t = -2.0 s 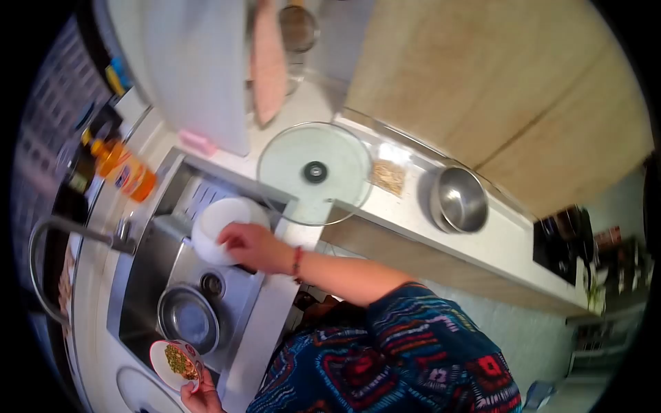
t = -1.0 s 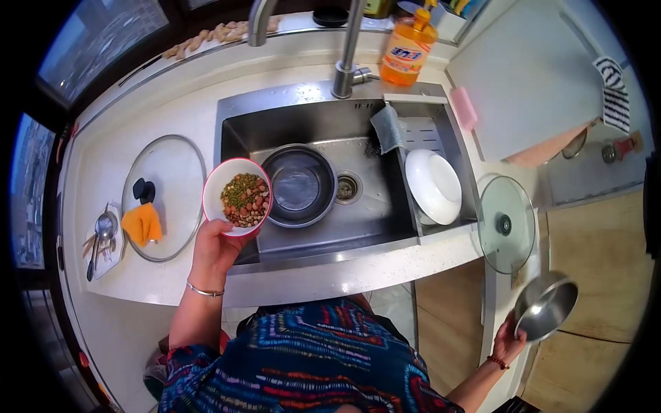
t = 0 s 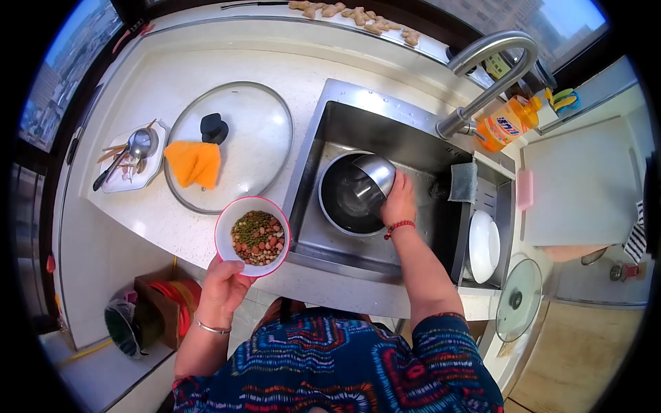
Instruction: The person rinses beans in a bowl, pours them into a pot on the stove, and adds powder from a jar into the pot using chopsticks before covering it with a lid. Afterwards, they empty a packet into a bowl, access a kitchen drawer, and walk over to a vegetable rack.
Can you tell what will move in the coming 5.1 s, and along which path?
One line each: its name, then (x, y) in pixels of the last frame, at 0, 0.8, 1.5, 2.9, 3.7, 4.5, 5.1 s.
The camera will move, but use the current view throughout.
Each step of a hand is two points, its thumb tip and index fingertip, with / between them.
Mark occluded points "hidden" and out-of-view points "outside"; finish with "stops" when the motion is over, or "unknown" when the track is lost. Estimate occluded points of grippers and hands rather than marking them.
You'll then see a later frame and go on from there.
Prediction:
small white bowl with red rim: (253, 236) (344, 221) (379, 224) (343, 236) (412, 260) (415, 264) (416, 269)
deep stainless steel bowl: (369, 183) (422, 187) (445, 185) (382, 214) (391, 230) stops
mixed beans and peanuts: (258, 237) (340, 227) (374, 228) (341, 238) (397, 274) (407, 276) (410, 282)
left hand: (242, 266)/(249, 231) (328, 243)/(339, 222) (361, 240)/(373, 225) (326, 258)/(336, 226) (393, 275)/(408, 261) (398, 277)/(414, 260) (400, 285)/(416, 264)
right hand: (392, 199)/(399, 171) (452, 221)/(466, 186) (482, 228)/(505, 181) (392, 221)/(404, 217) (400, 269)/(395, 257) (413, 276)/(405, 262) (422, 278)/(405, 267)

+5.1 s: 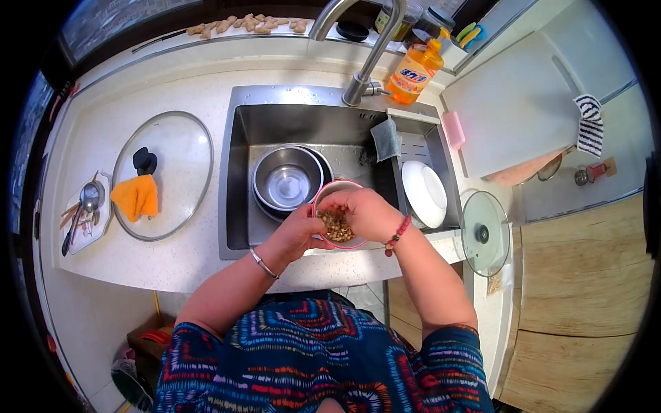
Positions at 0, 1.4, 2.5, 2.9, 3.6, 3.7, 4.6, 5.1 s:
small white bowl with red rim: (340, 213) (343, 212) (349, 211) (350, 209) (353, 204) (353, 205) (361, 175) (368, 171)
mixed beans and peanuts: (336, 226) (335, 222) (337, 219) (340, 223) (348, 205) (345, 207) (358, 176) (369, 172)
left hand: (326, 231)/(339, 209) (330, 229)/(341, 207) (333, 229)/(345, 208) (335, 228)/(348, 207) (337, 216)/(346, 200) (336, 216)/(346, 200) (350, 187)/(347, 172) (362, 183)/(351, 164)
right hand: (345, 218)/(323, 211) (342, 224)/(331, 207) (345, 226)/(335, 204) (348, 223)/(338, 209) (379, 192)/(369, 179) (369, 210)/(349, 196) (404, 176)/(386, 163) (405, 176)/(390, 162)

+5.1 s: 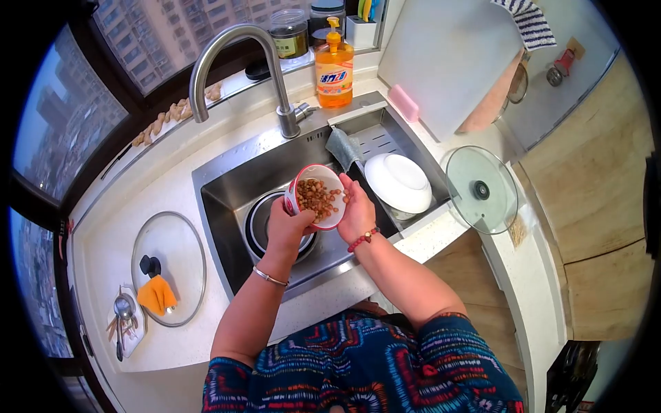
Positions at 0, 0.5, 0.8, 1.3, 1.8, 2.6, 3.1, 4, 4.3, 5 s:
small white bowl with red rim: (316, 197) (318, 195) (317, 193) (319, 191) (321, 190) (322, 187) (325, 189) (301, 218) (299, 234) (529, 351)
mixed beans and peanuts: (317, 198) (322, 195) (323, 194) (329, 195) (334, 196) (337, 198) (340, 201) (323, 217) (316, 228) (493, 324)
left hand: (313, 213)/(301, 197) (319, 209)/(301, 194) (318, 209)/(297, 192) (323, 210)/(299, 190) (329, 211)/(298, 189) (333, 212)/(300, 183) (338, 213)/(306, 184) (293, 240)/(301, 221) (288, 256)/(294, 225) (523, 364)/(526, 340)
right hand: (357, 182)/(340, 175) (357, 183)/(342, 176) (358, 183)/(343, 176) (359, 182)/(346, 175) (359, 182)/(345, 175) (356, 184)/(341, 176) (356, 187)/(340, 178) (329, 198)/(319, 183) (351, 213)/(349, 196) (524, 377)/(526, 371)

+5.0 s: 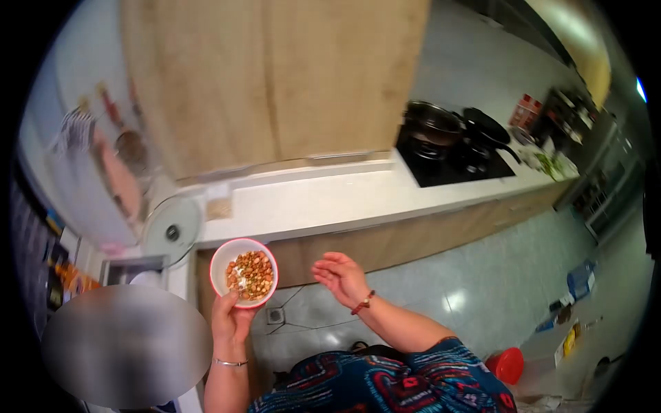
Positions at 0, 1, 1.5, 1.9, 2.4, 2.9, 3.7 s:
small white bowl with red rim: (244, 273) (438, 96) (441, 97) (434, 109) (433, 115) (437, 103) (448, 91)
mixed beans and peanuts: (250, 275) (414, 147) (446, 122) stops
left hand: (236, 294)/(237, 269) (441, 100)/(431, 92) (440, 101)/(436, 91) (435, 107)/(427, 106) (435, 110)/(427, 114) (435, 98)/(431, 102) (446, 98)/(444, 83)
right hand: (327, 261)/(323, 254) (516, 266)/(517, 263) (522, 229)/(523, 226) (527, 212)/(527, 210) (525, 215)/(525, 213) (525, 207)/(524, 205) (523, 205)/(522, 202)

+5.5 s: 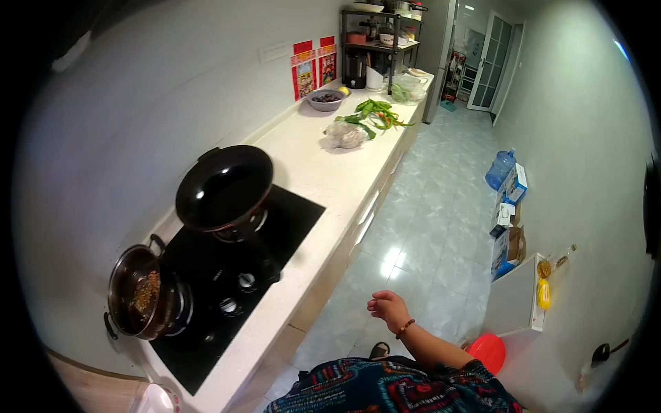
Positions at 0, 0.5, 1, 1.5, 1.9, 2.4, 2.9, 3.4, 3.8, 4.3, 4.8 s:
pair of wooden chopsticks: hidden hidden hidden hidden hidden hidden (370, 59) (368, 55) (392, 62) (384, 84) (393, 76)
left hand: outside/(159, 411) (304, 291)/(303, 282) (375, 167)/(376, 163) (389, 142)/(388, 140) (403, 122)/(397, 117) (393, 117)/(391, 118) (390, 114)/(386, 113) (397, 112)/(392, 109) (396, 86)/(390, 83) (388, 78)/(388, 78) (403, 82)/(397, 83)
right hand: (378, 302)/(375, 297) (442, 242)/(439, 237) (458, 184)/(456, 182) (459, 132)/(457, 131) (422, 100)/(420, 99) (398, 93)/(395, 92) (371, 64)/(371, 62) (368, 57)/(367, 57) (390, 59)/(388, 59) (396, 92)/(386, 82) (403, 72)/(402, 74)

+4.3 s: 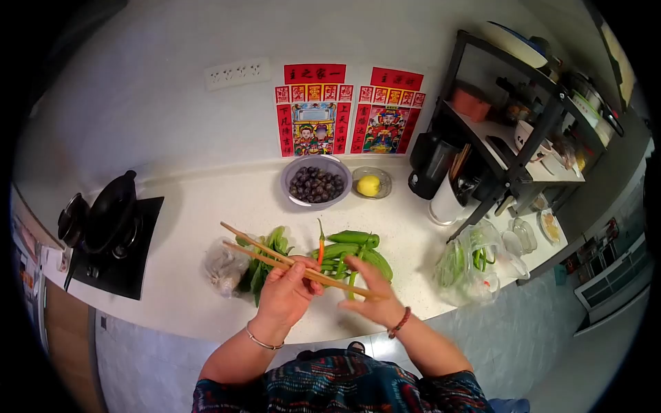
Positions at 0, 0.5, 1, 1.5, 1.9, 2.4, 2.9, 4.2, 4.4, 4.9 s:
pair of wooden chopsticks: (297, 267) (373, 261) (455, 254) (466, 272) (451, 277) (429, 258) (416, 240) (482, 252) (515, 247) (335, 364)
clear jar of white powder: hidden hidden hidden hidden hidden hidden hidden outside (377, 233) (292, 359)
left hand: (303, 267)/(313, 265) (355, 302)/(359, 285) unknown
right hand: (342, 297)/(351, 257) (429, 265)/(418, 266) (492, 273)/(483, 267) (498, 288)/(491, 282) (486, 289)/(479, 285) (471, 265)/(463, 262) (459, 242)/(448, 240) (500, 224)/(492, 215) (508, 242)/(496, 196) (299, 392)/(273, 343)

